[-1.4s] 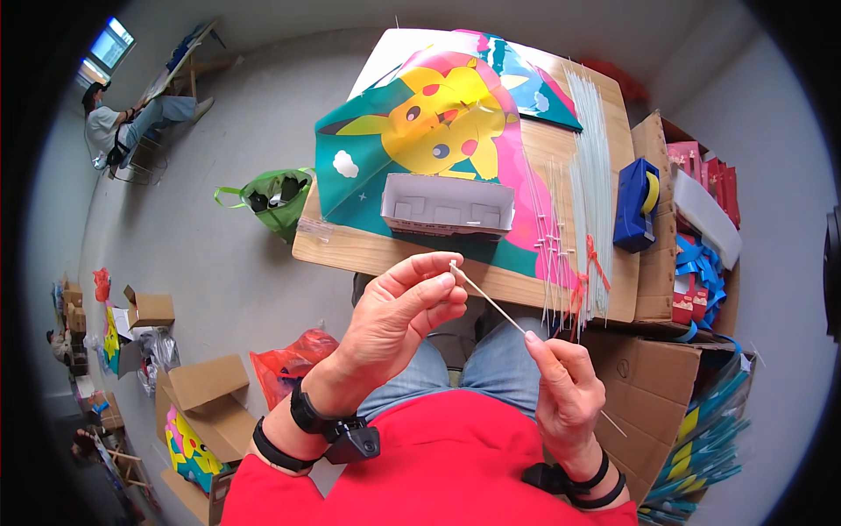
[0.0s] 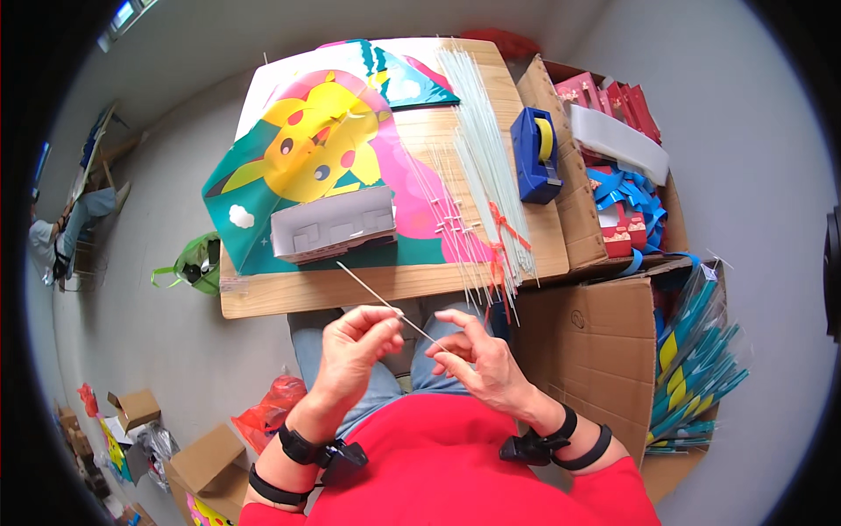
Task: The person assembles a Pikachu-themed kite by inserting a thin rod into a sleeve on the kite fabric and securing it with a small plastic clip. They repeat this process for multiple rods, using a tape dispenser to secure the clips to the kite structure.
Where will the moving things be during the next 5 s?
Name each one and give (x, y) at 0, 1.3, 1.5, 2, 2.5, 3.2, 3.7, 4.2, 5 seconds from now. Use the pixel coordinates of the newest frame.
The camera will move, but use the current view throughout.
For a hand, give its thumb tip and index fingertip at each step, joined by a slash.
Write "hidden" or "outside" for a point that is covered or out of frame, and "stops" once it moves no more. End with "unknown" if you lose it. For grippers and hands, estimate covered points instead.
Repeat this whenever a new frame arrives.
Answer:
thin white kite rod: hidden (485, 247) (502, 293) (508, 334) (437, 220) (414, 219) (404, 221) (416, 233) (455, 364)
left hand: (388, 322)/(393, 313) (471, 289)/(499, 269) (492, 308)/(491, 300) (513, 330)/(522, 334) (360, 248)/(360, 241) (395, 250)/(398, 249) (375, 243)/(373, 242) (345, 223)/(349, 216) (332, 325)/(343, 299)
right hand: (443, 353)/(440, 319) (511, 331)/(515, 328) (533, 381)/(535, 381) (536, 378)/(536, 348) (441, 211)/(436, 217) (399, 226)/(407, 225) (394, 222)/(403, 221) (414, 233)/(409, 225) (412, 345)/(397, 324)

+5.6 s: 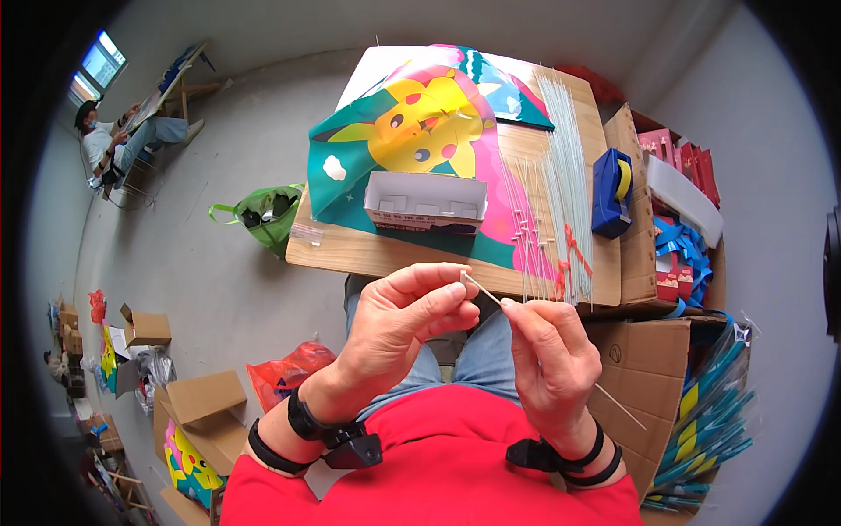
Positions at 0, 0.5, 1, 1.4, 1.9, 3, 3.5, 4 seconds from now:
thin white kite rod: (555, 345) (558, 348) (496, 348) (476, 297) (543, 250) hidden hidden hidden
small white plastic clip: (464, 274) (453, 290) (456, 325) (471, 288) hidden hidden hidden hidden
small open white cardboard box: (426, 203) (426, 203) (426, 203) (426, 203) (426, 203) (726, 397) (692, 372) (692, 372)
left hand: (448, 288)/(462, 266) (446, 301)/(452, 281) (449, 331)/(456, 327) (465, 292)/(468, 288) (437, 289)/(442, 283) (391, 323)/(396, 318) (374, 331)/(348, 294) (346, 374)/(338, 379)
right hand: (515, 329)/(511, 301) (506, 324)/(500, 309) (465, 323)/(465, 318) (531, 365)/(529, 358) (542, 266)/(552, 258) (701, 441)/(704, 441) (669, 410)/(685, 402) (553, 372)/(564, 361)

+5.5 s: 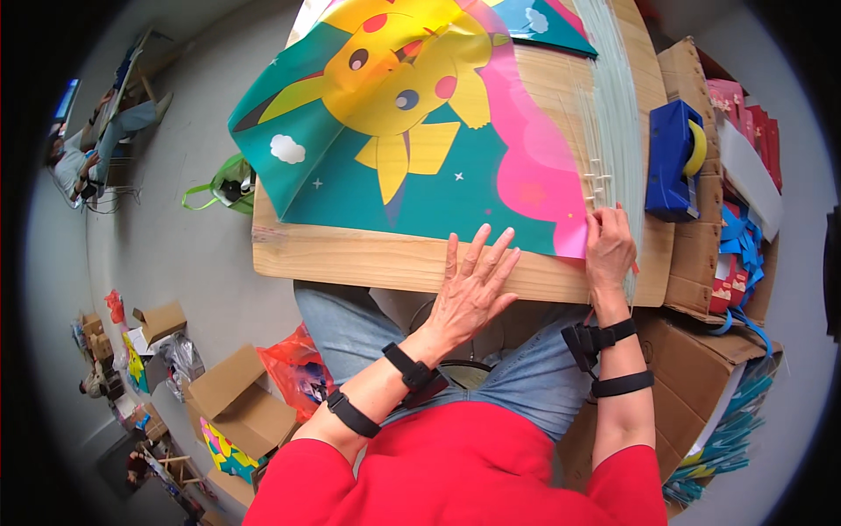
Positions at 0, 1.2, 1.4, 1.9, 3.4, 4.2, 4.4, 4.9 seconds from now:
Pikachu kite fabric: (406, 105) (406, 105) (406, 105) (399, 104) (394, 123) stops
thin white rod with clip: hidden (466, 223) (471, 223) (457, 214) (480, 250) stops
bundle of white rods with red ties: (619, 138) (618, 159) stops
left hand: (507, 297)/(517, 250) (442, 248)/(449, 222) (446, 248)/(452, 232) (417, 256)/(422, 240) (451, 285)/(455, 258) (478, 262)/(479, 245) (478, 262)/(481, 248) (468, 250)/(477, 236)
right hand: (591, 216)/(598, 214) (503, 243)/(508, 234) (498, 238)/(504, 230) (566, 251)/(573, 231) (516, 255)/(520, 252) stops

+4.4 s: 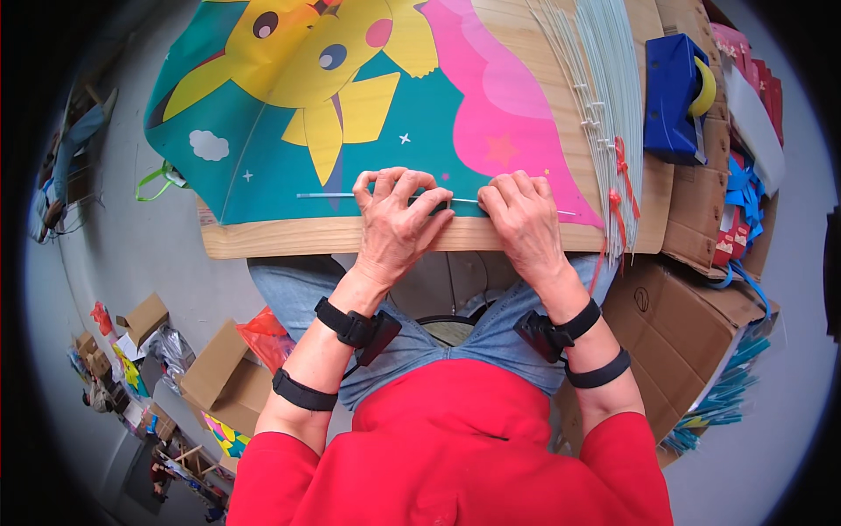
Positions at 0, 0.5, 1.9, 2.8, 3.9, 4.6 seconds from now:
left hand: (448, 214)/(449, 197) (435, 200)/(444, 184) (439, 207)/(444, 191) (438, 207)/(441, 194) (446, 207)/(446, 196) (443, 213)/(443, 195)

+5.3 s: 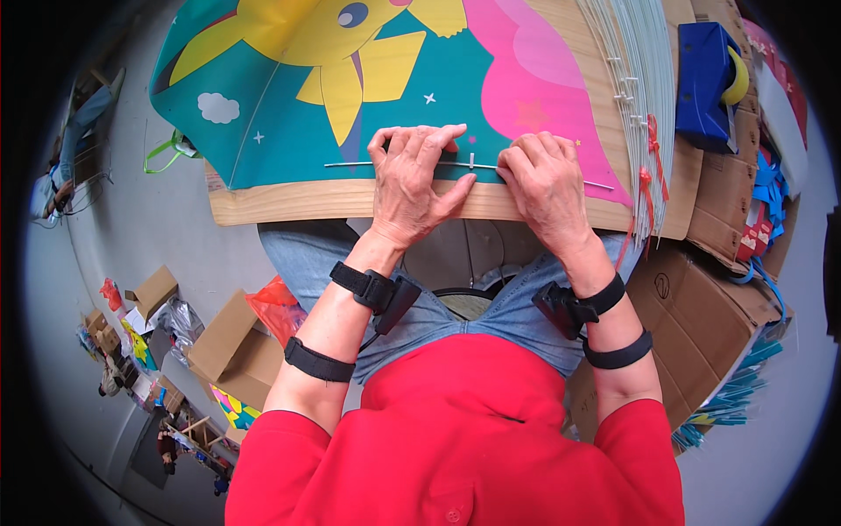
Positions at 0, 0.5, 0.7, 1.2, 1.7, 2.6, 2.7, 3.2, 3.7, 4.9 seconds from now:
left hand: (468, 176)/(466, 127) (468, 175)/(473, 143) (462, 174)/(471, 151) (471, 177)/(474, 157) (469, 173)/(473, 157) (462, 172)/(468, 157) (462, 172)/(468, 157) (462, 173)/(467, 156) (469, 178)/(464, 137) (470, 178)/(464, 135)

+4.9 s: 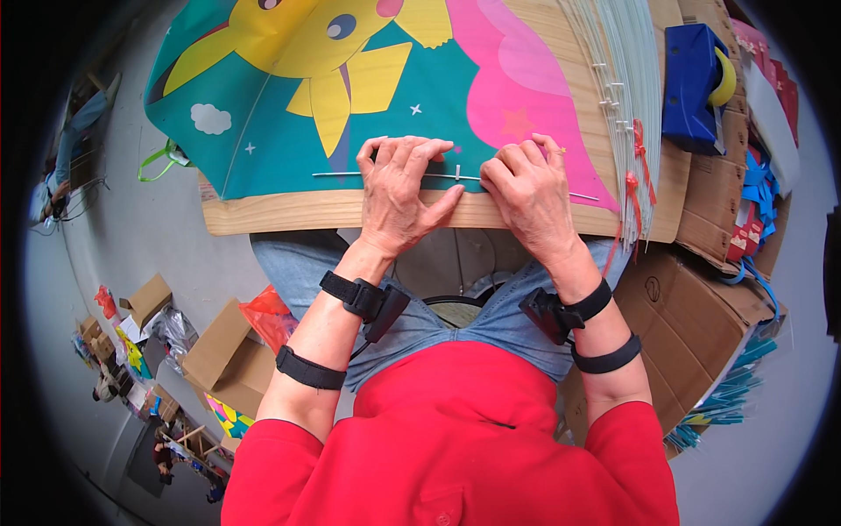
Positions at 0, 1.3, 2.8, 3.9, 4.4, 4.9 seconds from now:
thin white rod with clip: hidden hidden hidden hidden (612, 115) (659, 249)
bundle of white rods with red ties: (629, 76) (629, 76) (629, 76) (686, 79) (700, 92) (700, 92)
left hand: (457, 187)/(450, 144) (460, 190)/(450, 147) (462, 191)/(454, 146) (454, 244)/(464, 218) (486, 309)/(494, 300) (595, 317)/(596, 296)
right hand: (495, 177)/(496, 174) (492, 176)/(494, 173) (490, 180)/(495, 174) (623, 251)/(623, 242) (618, 130)/(615, 136) (649, 266)/(650, 258)

